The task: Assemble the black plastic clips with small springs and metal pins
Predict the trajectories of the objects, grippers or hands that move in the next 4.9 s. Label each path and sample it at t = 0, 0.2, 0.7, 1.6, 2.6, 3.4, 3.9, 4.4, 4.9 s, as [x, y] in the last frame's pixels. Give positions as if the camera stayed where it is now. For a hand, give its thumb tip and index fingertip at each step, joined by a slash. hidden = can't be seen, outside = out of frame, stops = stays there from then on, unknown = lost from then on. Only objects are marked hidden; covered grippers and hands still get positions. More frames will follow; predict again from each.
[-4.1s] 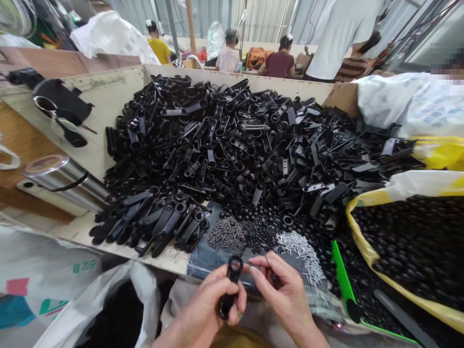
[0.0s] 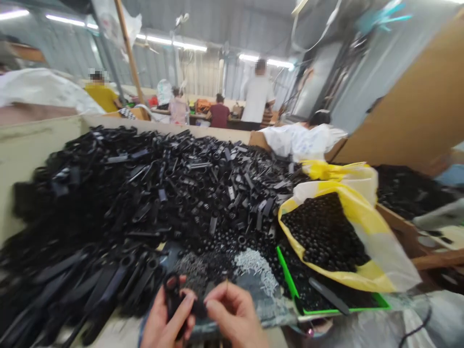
black plastic clip body with ring end: [173, 298] [173, 309] [180, 301] [190, 297] [158, 312] [42, 339] hidden hidden hidden
black plastic clip body with ring end: hidden hidden hidden hidden hidden hidden [183, 338] [181, 321] [181, 330]
thin metal pick tool with dark handle: hidden hidden hidden hidden hidden [152, 238] outside [203, 246] [223, 224]
flat black plastic clip cover: [199, 309] [200, 322] [191, 310] [192, 300] [158, 312] [42, 339] hidden hidden hidden
left hand: [196, 292]/[181, 280] [197, 293]/[184, 284] [184, 299]/[187, 279] [199, 297]/[202, 283] [149, 315]/[162, 307] [70, 304]/[75, 293] [190, 309]/[201, 313] [192, 295]/[197, 288] [194, 298]/[200, 296]
right hand: [205, 305]/[205, 312] [208, 324]/[198, 313] [204, 323]/[193, 312] [207, 317]/[201, 305] [194, 315]/[192, 293] [159, 233]/[161, 239] [202, 321]/[202, 326] [204, 245]/[204, 246] [221, 231]/[218, 233]

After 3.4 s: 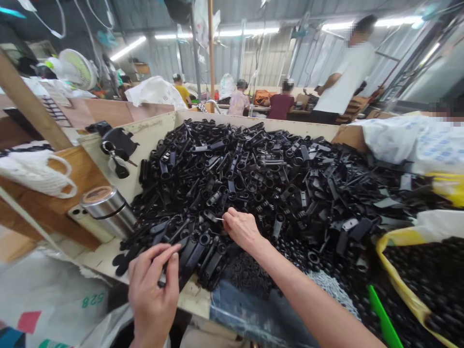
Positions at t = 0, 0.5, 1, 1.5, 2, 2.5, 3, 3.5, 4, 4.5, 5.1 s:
black plastic clip body with ring end: hidden [259, 330] [252, 310] [253, 319] [255, 309] [262, 320] [267, 331] [267, 336] [270, 324] [262, 339] [252, 327]
thin metal pick tool with dark handle: [220, 219] outside [265, 242] [292, 227] [296, 262] [305, 330] hidden hidden hidden hidden hidden
left hand: [177, 256]/[178, 248] [267, 306]/[274, 314] [265, 291]/[263, 284] [270, 297]/[266, 293] [262, 288]/[266, 287] [276, 326]/[268, 299] unknown
right hand: [226, 217]/[226, 222] [281, 325]/[277, 328] [267, 243]/[266, 243] [289, 234]/[284, 235] [285, 243]/[276, 236] [281, 312]/[272, 306] [285, 326]/[268, 325] [284, 335]/[268, 327] [271, 326]/[263, 311] [274, 313]/[256, 308] [301, 310]/[289, 299]

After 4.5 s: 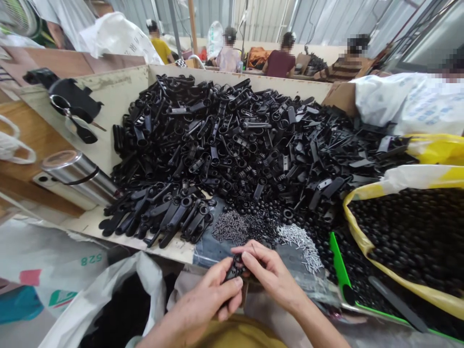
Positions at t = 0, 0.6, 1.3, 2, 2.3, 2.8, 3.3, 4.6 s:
black plastic clip body with ring end: [233, 274] [227, 268] [224, 259] [219, 253] [238, 247] [235, 256] [220, 243] [236, 266]
thin metal pick tool with dark handle: hidden hidden [265, 237] [256, 264] [260, 249] [247, 242] [265, 249] [277, 265]
left hand: [246, 274]/[236, 259] [242, 267]/[226, 253] [243, 255]/[235, 261] [233, 252]/[230, 253] [237, 247]/[240, 249] [225, 255]/[236, 252] [238, 238]/[234, 248] [249, 262]/[246, 263]
right hand: [243, 254]/[230, 253] [269, 252]/[261, 245] [263, 237]/[262, 243] [260, 257]/[248, 258] [260, 248]/[252, 250] [247, 241]/[243, 246] [248, 243]/[245, 247] [256, 257]/[255, 258]

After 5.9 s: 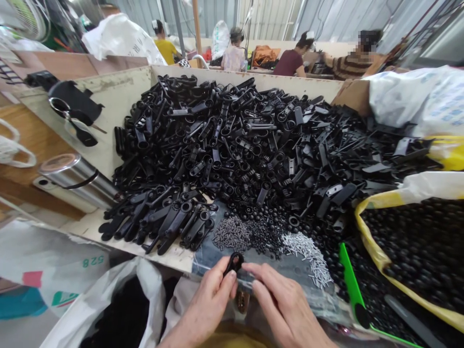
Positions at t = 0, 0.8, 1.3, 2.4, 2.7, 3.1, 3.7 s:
black plastic clip body with ring end: [233, 267] [233, 267] [231, 266] [235, 259] [236, 256] [233, 254] [229, 253]
thin metal pick tool with dark handle: hidden [240, 270] [238, 270] [307, 211] [315, 213] [247, 270] hidden
left hand: [235, 274]/[235, 262] [244, 264]/[241, 274] [240, 264]/[237, 275] unknown
right hand: [257, 283]/[243, 270] [257, 282]/[239, 273] [258, 286]/[237, 275] [303, 212]/[307, 220] [315, 221]/[317, 235] [257, 268]/[253, 275] unknown

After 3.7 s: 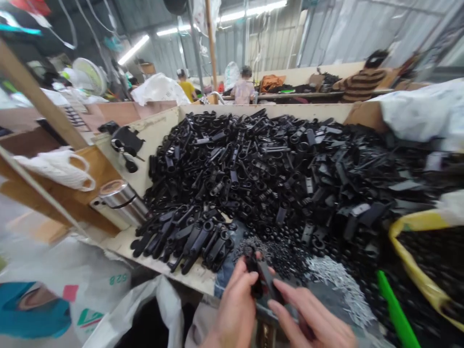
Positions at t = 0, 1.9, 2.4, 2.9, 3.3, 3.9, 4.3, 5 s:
black plastic clip body with ring end: [253, 274] [299, 302] [179, 245] [177, 237] hidden hidden hidden hidden
black plastic clip body with ring end: hidden hidden hidden hidden hidden [251, 283] [250, 288] [263, 299]
thin metal pick tool with dark handle: hidden hidden hidden [286, 205] [302, 201] [258, 214] [268, 233] [307, 313]
flat black plastic clip cover: hidden [299, 300] [179, 245] [177, 237] hidden hidden hidden hidden
left hand: [259, 271]/[260, 257] [291, 320]/[300, 311] [182, 240]/[184, 240] [184, 233]/[183, 223] [254, 240]/[257, 234] [257, 260]/[254, 263] [252, 264]/[258, 271] [281, 304]/[281, 294]

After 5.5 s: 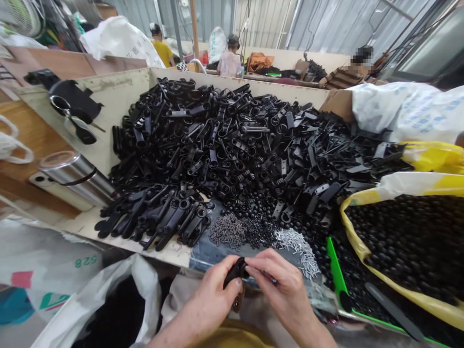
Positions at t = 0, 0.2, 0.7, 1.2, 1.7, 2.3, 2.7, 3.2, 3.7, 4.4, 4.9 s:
black plastic clip body with ring end: [235, 274] [235, 275] [236, 297] [232, 266] [226, 281] [225, 285] [213, 266] [226, 250] [223, 252] [224, 260] [233, 266]
thin metal pick tool with dark handle: [271, 279] [270, 281] [274, 294] [259, 273] [256, 268] [255, 272] [272, 273] hidden hidden [263, 264] [271, 277]
left hand: [241, 279]/[248, 262] [236, 283]/[244, 264] [245, 301]/[257, 286] [223, 276]/[230, 261] [239, 279]/[226, 261] [242, 283]/[230, 268] [225, 268]/[222, 270] [221, 253]/[224, 251] [242, 249]/[234, 256] [241, 253]/[235, 262] [250, 257]/[237, 270]
right hand: [251, 265]/[243, 264] [251, 270]/[241, 268] [248, 290]/[245, 255] [239, 267]/[233, 253] [239, 264]/[227, 256] [235, 273]/[227, 261] [250, 268]/[242, 255] [282, 251]/[275, 255] [267, 246]/[262, 253] [245, 256]/[241, 261] [255, 270]/[251, 263]

